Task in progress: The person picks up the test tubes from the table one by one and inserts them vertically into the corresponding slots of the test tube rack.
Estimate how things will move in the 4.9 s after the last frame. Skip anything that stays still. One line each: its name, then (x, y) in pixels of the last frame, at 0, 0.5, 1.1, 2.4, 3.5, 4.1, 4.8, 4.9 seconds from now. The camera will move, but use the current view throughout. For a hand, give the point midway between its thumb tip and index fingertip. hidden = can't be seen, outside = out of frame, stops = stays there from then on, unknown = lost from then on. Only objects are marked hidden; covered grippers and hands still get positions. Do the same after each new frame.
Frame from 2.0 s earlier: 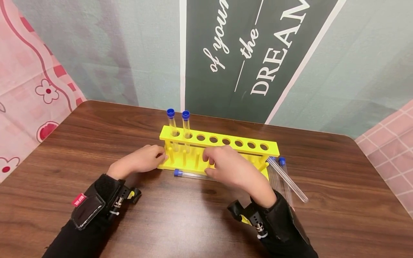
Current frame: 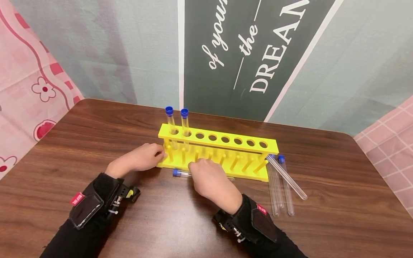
clear test tube with blue cap: (203, 176) (204, 180) (205, 181) (206, 180) (214, 170) (219, 168) (221, 163) (221, 163)
right hand: (199, 178) (200, 181) (199, 182) (200, 181) (214, 173) (223, 168) (227, 161) (228, 161)

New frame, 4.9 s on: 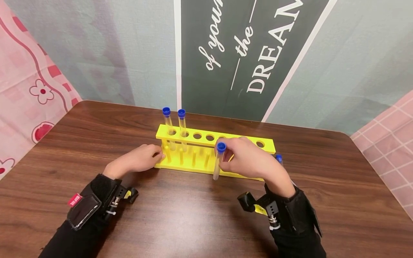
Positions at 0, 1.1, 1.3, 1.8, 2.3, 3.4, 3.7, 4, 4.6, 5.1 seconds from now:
clear test tube with blue cap: (218, 162) (213, 162) (213, 160) (212, 160) (208, 159) (203, 147) (201, 142) (203, 138) (205, 129) (204, 121)
right hand: (225, 160) (220, 161) (220, 160) (219, 160) (214, 160) (207, 146) (207, 141) (209, 137) (211, 128) (209, 119)

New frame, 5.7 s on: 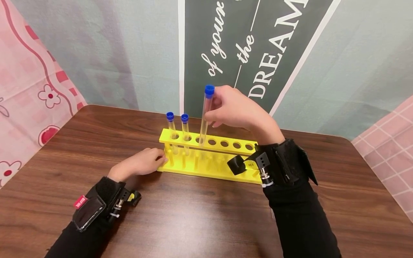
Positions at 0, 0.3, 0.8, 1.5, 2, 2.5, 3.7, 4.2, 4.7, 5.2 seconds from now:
clear test tube with blue cap: (205, 116) (205, 114) (205, 116) (203, 127) (201, 134) (200, 137) stops
right hand: (210, 115) (209, 113) (209, 116) (207, 127) (206, 133) (206, 137) (211, 139) (221, 145) (235, 151) (255, 152)

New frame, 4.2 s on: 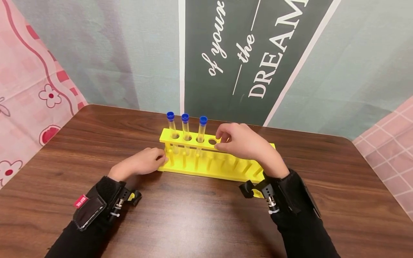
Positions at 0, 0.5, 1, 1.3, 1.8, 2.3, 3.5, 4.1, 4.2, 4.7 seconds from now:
right hand: (222, 145) (236, 150) (256, 151) (265, 151) (282, 153) (283, 158) (277, 160) (276, 163) stops

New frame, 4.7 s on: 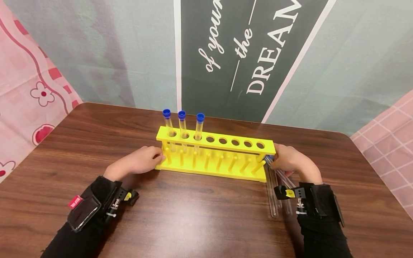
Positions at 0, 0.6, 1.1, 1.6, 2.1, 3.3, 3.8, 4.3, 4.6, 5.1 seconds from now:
clear test tube with blue cap: (283, 176) (286, 176) (290, 171) (294, 166) (290, 165) (253, 170) (242, 169) (236, 165) (234, 163) (233, 163)
right hand: (275, 161) (281, 161) (286, 160) (294, 158) (292, 157) (254, 162) (244, 163) (240, 162) (238, 161) (237, 159)

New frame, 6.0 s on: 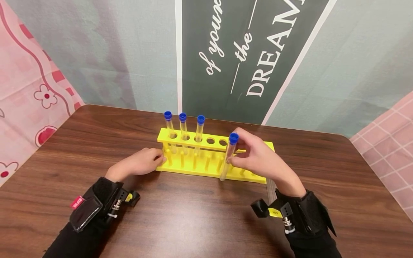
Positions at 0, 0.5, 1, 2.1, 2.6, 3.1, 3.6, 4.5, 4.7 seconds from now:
clear test tube with blue cap: (228, 158) (222, 152) (221, 142) (221, 118) (218, 113) (216, 121) (215, 129) (213, 136) (213, 137)
right hand: (233, 156) (227, 147) (225, 138) (225, 112) (223, 106) (220, 113) (220, 123) (219, 131) (219, 132)

